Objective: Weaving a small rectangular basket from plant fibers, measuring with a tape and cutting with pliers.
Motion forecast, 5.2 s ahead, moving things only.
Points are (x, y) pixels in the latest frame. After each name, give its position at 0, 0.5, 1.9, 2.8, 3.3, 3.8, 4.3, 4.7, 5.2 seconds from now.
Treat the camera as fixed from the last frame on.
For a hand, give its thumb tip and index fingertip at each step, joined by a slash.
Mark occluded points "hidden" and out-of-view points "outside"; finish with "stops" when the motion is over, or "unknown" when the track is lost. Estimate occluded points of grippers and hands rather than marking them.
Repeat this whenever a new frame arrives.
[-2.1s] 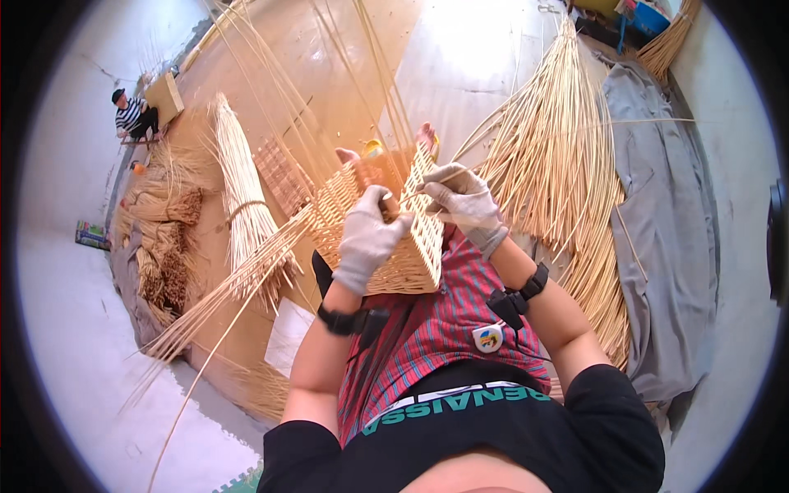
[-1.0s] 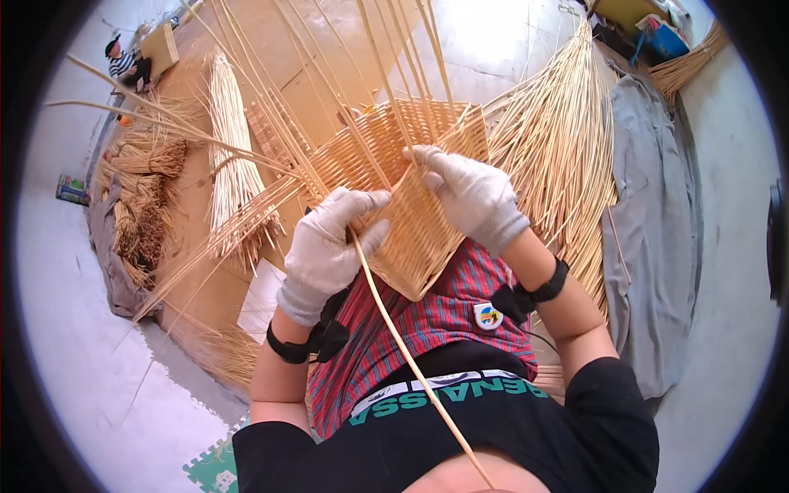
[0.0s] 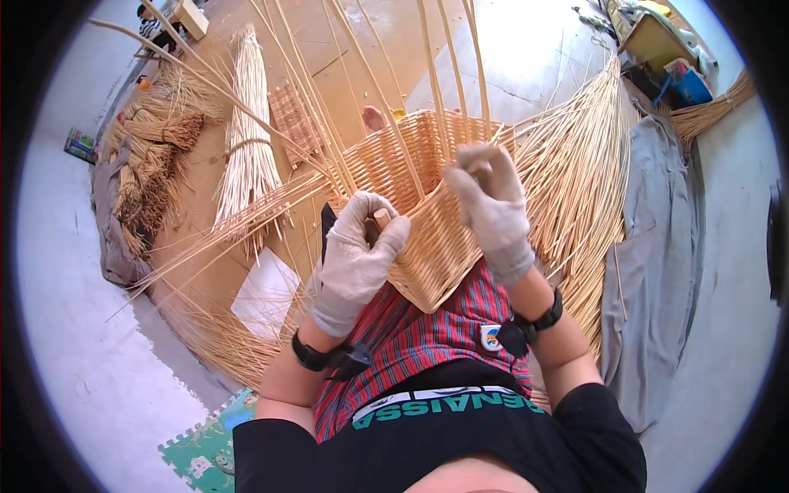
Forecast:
small rectangular woven basket: (422, 207) (429, 214) (419, 182) (425, 183) (419, 181) stops
left hand: (406, 221)/(394, 217) (404, 224)/(407, 209) (353, 234)/(344, 228) (366, 240)/(366, 228) (369, 236)/(369, 226) (360, 239)/(341, 209) (318, 275)/(277, 233) (296, 261)/(269, 225) (339, 261)/(323, 235)
right hand: (450, 174)/(454, 147) (455, 184)/(457, 153) (446, 239)/(469, 207) (469, 241)/(485, 213) (461, 233)/(477, 208) (465, 249)/(475, 211) (315, 253)/(290, 223) (299, 217)/(277, 190) (329, 250)/(324, 237)

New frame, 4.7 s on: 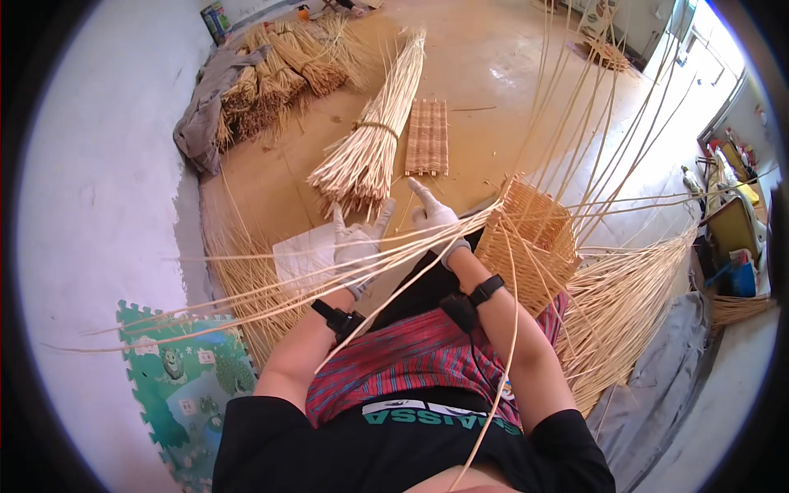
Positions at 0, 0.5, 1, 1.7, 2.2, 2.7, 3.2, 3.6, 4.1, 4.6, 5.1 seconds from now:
left hand: (389, 246)/(388, 203) (423, 269)/(421, 241) (423, 272)/(419, 257) (420, 270)/(417, 256) (422, 272)/(414, 254) (482, 248)/(475, 215) (496, 236)/(484, 216) (497, 234)/(490, 216) (489, 226)/(485, 215) (481, 236)/(485, 226) (495, 233)/(491, 217)
right hand: (419, 214)/(414, 182) (419, 255)/(419, 243) (443, 290)/(435, 279) (443, 290)/(437, 277) (445, 292)/(438, 279) (528, 304)/(531, 297) (533, 309)/(555, 296) (509, 229)/(516, 228) (504, 229)/(519, 230) (464, 270)/(472, 249) (538, 266)/(530, 258)

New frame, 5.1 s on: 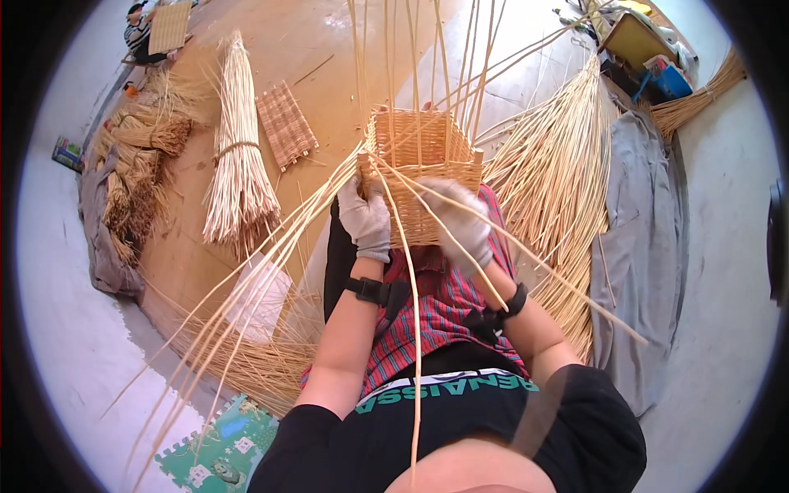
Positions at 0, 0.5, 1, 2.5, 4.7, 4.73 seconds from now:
left hand: (375, 179)/(362, 167) (381, 172)/(376, 144) (379, 170)/(373, 154) (329, 162)/(322, 160) (388, 111)/(373, 122) (390, 119)/(377, 126)
right hand: (427, 190)/(416, 186) (450, 155)/(445, 144) (372, 106)/(357, 73) (353, 127)/(360, 125) (414, 99)/(422, 85) (414, 99)/(422, 86)

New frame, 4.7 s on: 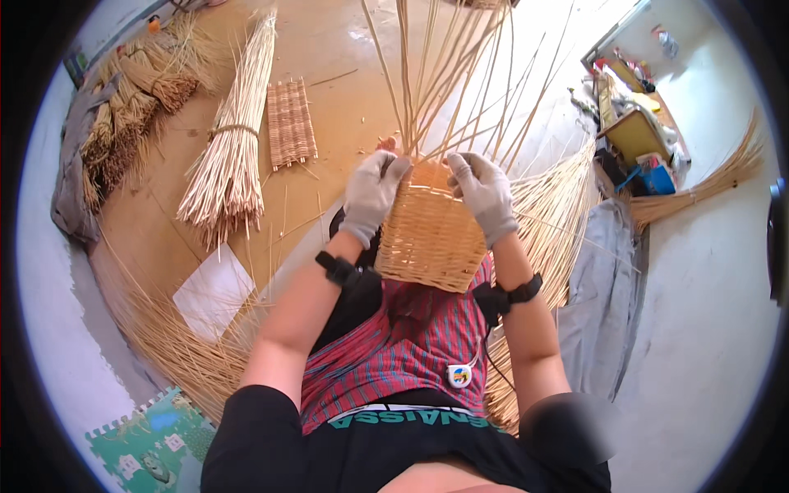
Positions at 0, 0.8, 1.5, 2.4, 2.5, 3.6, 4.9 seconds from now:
small rectangular woven basket: (430, 227) (430, 229) (426, 227) (424, 227) (424, 229) (439, 230) (417, 252)
left hand: (419, 164)/(402, 165) (409, 205)/(395, 187) (422, 192)/(416, 176) (416, 140)/(402, 103) (417, 128)/(397, 97) (392, 164)/(397, 170) (358, 261)/(339, 247)
right hand: (452, 155)/(459, 143) (470, 191)/(458, 191) (443, 169)/(451, 160) (411, 183)/(415, 165) (410, 183)/(414, 166) (404, 178)/(416, 182) (490, 242)/(483, 230)

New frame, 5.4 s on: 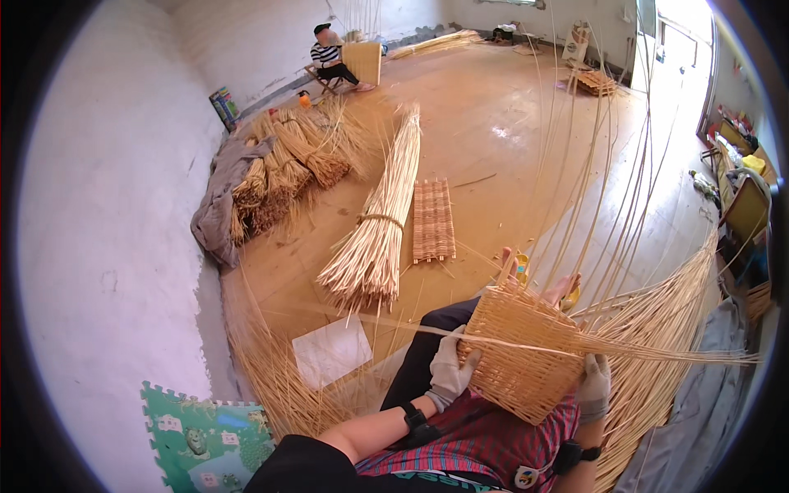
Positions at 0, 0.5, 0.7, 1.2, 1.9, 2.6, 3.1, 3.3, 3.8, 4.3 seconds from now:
small rectangular woven basket: (524, 352) (522, 352) (522, 353) (522, 353) (504, 348) (498, 347) (496, 346) stops
long thin reed strand: (450, 333) (450, 333) (450, 333) (450, 333) (536, 326) (483, 329) (513, 403) (521, 413) (542, 401) (520, 462)
left hand: (478, 351)/(462, 327) (479, 350)/(460, 326) (479, 350)/(459, 325) (480, 350)/(459, 324) (555, 339)/(553, 329) (542, 335)/(535, 334) (539, 348)/(534, 342) (552, 352)/(544, 350) (546, 359)/(553, 351) (540, 370)/(556, 343)
right hand: (589, 356)/(587, 342) (588, 354)/(587, 342) (588, 354)/(587, 341) (587, 357)/(587, 342) (578, 346)/(575, 339) (553, 342)/(573, 336) (573, 342)/(572, 334) (569, 340)/(569, 335) stops

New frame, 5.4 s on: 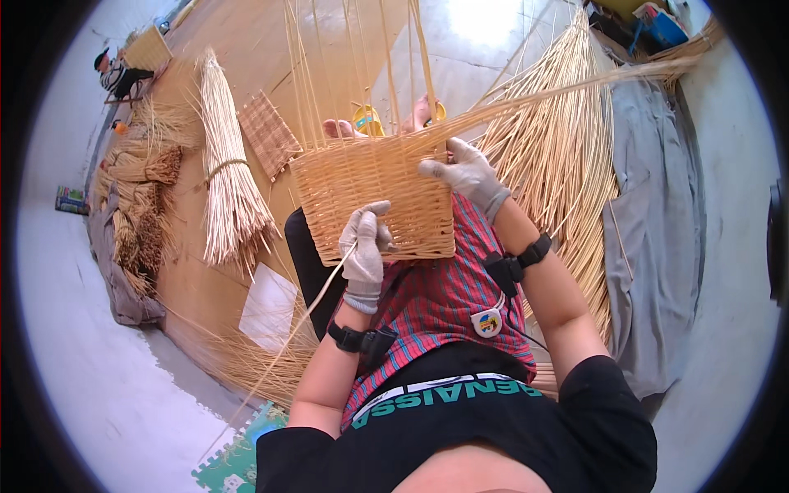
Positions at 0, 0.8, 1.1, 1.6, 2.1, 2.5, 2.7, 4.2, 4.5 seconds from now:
small rectangular woven basket: (374, 200) (369, 197) (372, 196) (393, 198) (377, 193) stops
red-handled cutting pliers: hidden hidden hidden (516, 280) (501, 283) (544, 247) (524, 213) (511, 198) (520, 281)
long thin reed strand: (300, 323) hidden hidden (279, 196) (327, 38) (606, 157) (623, 157) hidden hidden
left hand: (363, 213)/(387, 211) (406, 168)/(400, 153) (415, 166)/(405, 146) (379, 152)/(385, 152) (402, 94)/(406, 94) (509, 189)/(522, 172) (510, 197)/(526, 177) (358, 186)/(366, 165) (260, 365)/(255, 364)
right hand: (419, 162)/(420, 147) (451, 130)/(456, 131) (440, 125)/(440, 127) (532, 240)/(542, 244) (489, 297)/(516, 293) (531, 264)/(540, 244) (519, 220)/(525, 183) (512, 217)/(517, 193) (513, 291)/(527, 279)

